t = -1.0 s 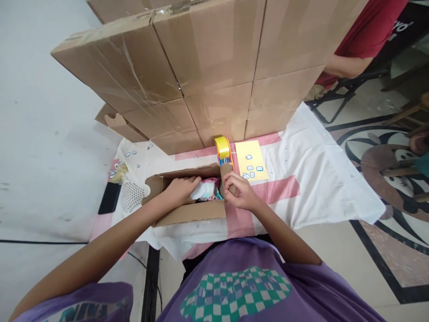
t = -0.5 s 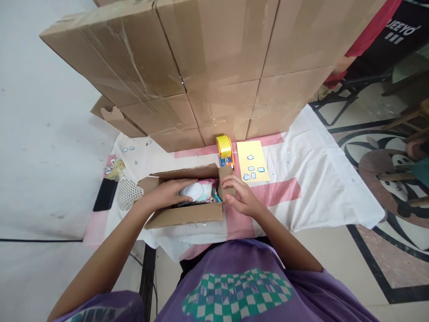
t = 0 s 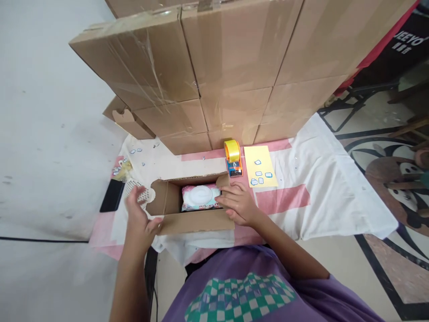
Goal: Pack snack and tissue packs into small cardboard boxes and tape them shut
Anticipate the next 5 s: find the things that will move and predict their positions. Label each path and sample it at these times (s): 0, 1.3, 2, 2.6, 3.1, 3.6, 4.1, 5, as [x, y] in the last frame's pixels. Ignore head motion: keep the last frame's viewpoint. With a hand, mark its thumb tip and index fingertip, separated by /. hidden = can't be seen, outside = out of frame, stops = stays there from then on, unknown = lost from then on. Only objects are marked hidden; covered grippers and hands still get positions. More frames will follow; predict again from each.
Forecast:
small cardboard box: [191, 204] [199, 196] stops
tape dispenser with yellow roll: [233, 157] [239, 162] [267, 182] [301, 181] [236, 163] stops
strip of clear tape: hidden hidden [252, 216] [236, 219] [205, 225] [205, 222] [206, 197] [206, 192]
left hand: [166, 215]/[151, 183] [180, 216]/[189, 203] [249, 221]/[253, 228] [199, 228]/[201, 227] [199, 228]/[200, 228] [199, 228]/[199, 226] [178, 196]/[180, 192] [200, 192]/[201, 192]
right hand: [229, 212]/[215, 200] [233, 163]/[234, 163] [284, 189]/[272, 202] [333, 175]/[297, 174] [235, 160]/[238, 154] [212, 236]/[208, 237] [229, 204]/[222, 185] [209, 203]/[208, 177]

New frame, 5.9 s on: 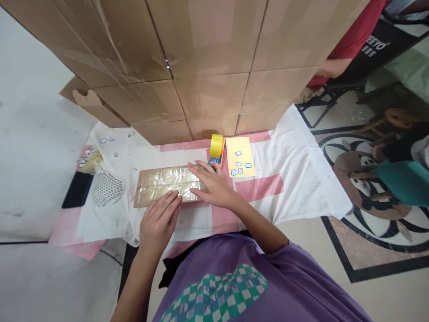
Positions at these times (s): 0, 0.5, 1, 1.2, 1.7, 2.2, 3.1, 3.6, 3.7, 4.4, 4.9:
small blue-edged label: [240, 171] [240, 171] [240, 171] [240, 169] [239, 168] [243, 163] [226, 208] [220, 204] [221, 204] [218, 180] [214, 178]
left hand: [177, 209]/[183, 197] [178, 202]/[182, 195] [178, 203]/[182, 196] [178, 203]/[182, 196] [180, 202]/[182, 195] [180, 202]/[182, 195] [217, 212]/[221, 213] [213, 207]/[214, 212] [215, 208]/[214, 213] [146, 188]/[136, 181] [142, 190]/[138, 182]
right hand: [192, 186]/[188, 167] [248, 167]/[245, 164] [239, 172]/[239, 170] [239, 168]/[240, 170] [238, 171]/[238, 172] [242, 164]/[240, 168] [226, 213]/[220, 210] [222, 210]/[216, 206] [222, 210]/[217, 206] [218, 183]/[215, 183] [215, 183]/[210, 183]

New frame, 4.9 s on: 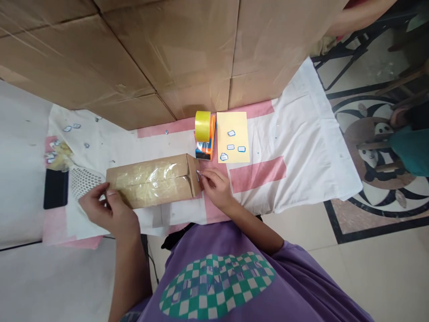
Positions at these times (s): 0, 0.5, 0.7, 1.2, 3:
small cardboard box: [153, 182] [153, 181] [153, 181] [153, 181] [290, 209]
strip of clear tape: [153, 180] [153, 180] [153, 180] [153, 180] [339, 214]
right hand: [203, 175]/[198, 175] [203, 177]/[198, 177] [203, 177]/[198, 177] [202, 179]/[196, 180] [339, 257]/[374, 216]

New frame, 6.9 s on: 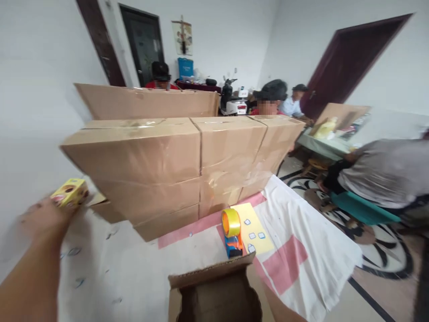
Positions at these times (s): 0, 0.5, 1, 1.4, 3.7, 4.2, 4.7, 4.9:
tape dispenser with yellow roll: [233, 233] [233, 233] [233, 233] [233, 233] [233, 233] [229, 230] [336, 315] outside

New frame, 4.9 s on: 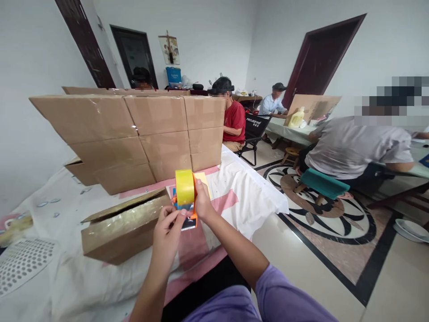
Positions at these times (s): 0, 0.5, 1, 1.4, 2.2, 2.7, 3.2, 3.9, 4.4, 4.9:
tape dispenser with yellow roll: [185, 198] [183, 198] [216, 178] [172, 181] stops
small cardboard box: [126, 228] [126, 228] [126, 228] [126, 228] [126, 228] [130, 226] [134, 220] stops
strip of clear tape: hidden [180, 232] [158, 257] [119, 282] [128, 262] [143, 207] [133, 207] stops
left hand: [186, 209]/[188, 217] [184, 237]/[185, 253] outside/[80, 314] [110, 294]/[118, 287] [131, 264]/[140, 261] [118, 236]/[111, 230] [135, 234]/[135, 212] [156, 222]/[162, 212] stops
right hand: [196, 177]/[184, 189] [195, 172]/[192, 183] [206, 164]/[206, 167] [162, 168]/[169, 173] [124, 261]/[136, 258] [154, 186]/[162, 192] [144, 195]/[153, 198] [176, 173]/[177, 167] [193, 197]/[191, 194] [195, 186]/[197, 184]

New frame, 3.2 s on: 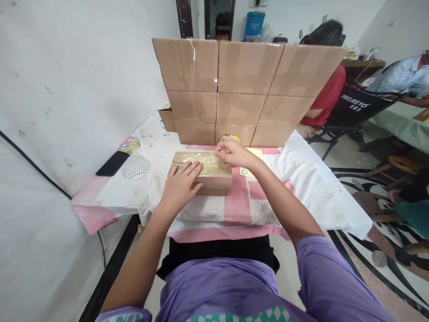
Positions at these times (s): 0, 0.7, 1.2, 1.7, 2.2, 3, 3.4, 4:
small blue-edged label: hidden hidden hidden hidden [252, 159] [252, 161] [251, 162] [266, 164]
left hand: [200, 182]/[203, 166] [219, 181]/[225, 175] [219, 181]/[225, 174] [219, 181]/[226, 173] [220, 182]/[227, 173] [256, 176]/[259, 169] [254, 174]/[253, 165] [256, 167]/[256, 160]
right hand: [216, 154]/[222, 159] [239, 143]/[242, 137] [245, 172]/[244, 168] [250, 162]/[251, 161] [253, 159]/[251, 161] [252, 163]/[250, 165] [252, 163]/[251, 166] [267, 163]/[267, 165]

